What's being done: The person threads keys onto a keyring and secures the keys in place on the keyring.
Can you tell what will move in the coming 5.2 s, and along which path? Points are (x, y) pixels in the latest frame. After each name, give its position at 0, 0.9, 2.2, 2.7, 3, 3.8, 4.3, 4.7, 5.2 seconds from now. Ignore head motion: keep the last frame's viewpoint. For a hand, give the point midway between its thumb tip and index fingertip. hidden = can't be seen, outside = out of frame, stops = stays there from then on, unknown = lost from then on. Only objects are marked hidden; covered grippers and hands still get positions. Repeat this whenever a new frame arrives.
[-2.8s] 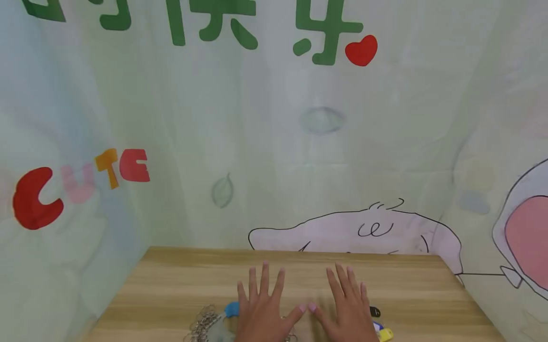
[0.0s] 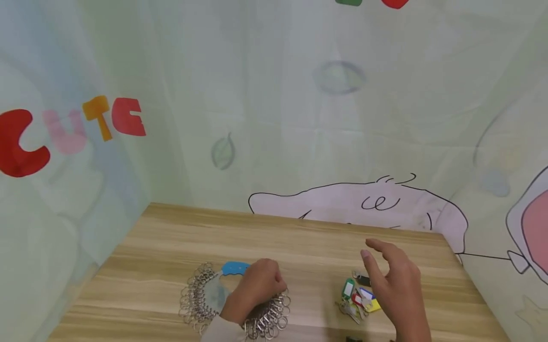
key with white and yellow tag: (349, 310) (349, 310) (345, 304) (346, 302) (346, 288) (339, 270) (315, 270) (293, 274) (285, 274)
left hand: (267, 285) (264, 273) (265, 272) (265, 272) (266, 274) (267, 277) stops
right hand: (354, 245) (355, 247) (333, 299) (333, 299) (337, 283) (333, 265) (303, 259) (280, 265) (273, 267)

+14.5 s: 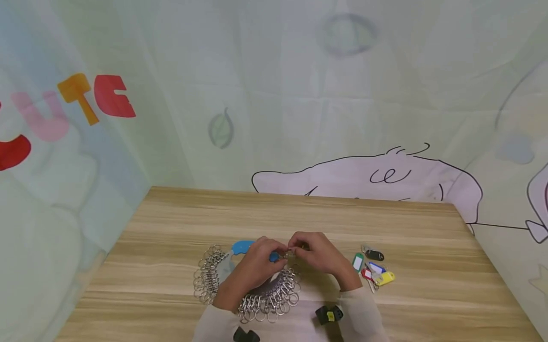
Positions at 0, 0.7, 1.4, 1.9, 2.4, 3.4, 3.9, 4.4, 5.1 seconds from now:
key with white and yellow tag: (294, 252) (294, 251) (293, 251) (294, 251) (294, 253) (294, 256) (295, 250) (301, 245) (306, 248)
right hand: (281, 248) (280, 249) (281, 248) (281, 248) (282, 249) (281, 253) (283, 246) (289, 239) (296, 240)

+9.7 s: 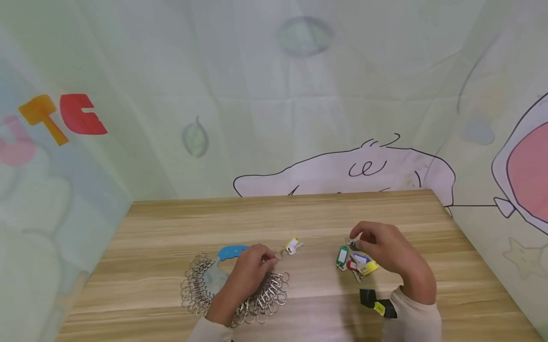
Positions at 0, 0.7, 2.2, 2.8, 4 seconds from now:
key with green tag: (342, 256) (342, 256) (341, 256) (340, 254) (311, 232)
right hand: (342, 240) (339, 236) (335, 250) (329, 262) (301, 223)

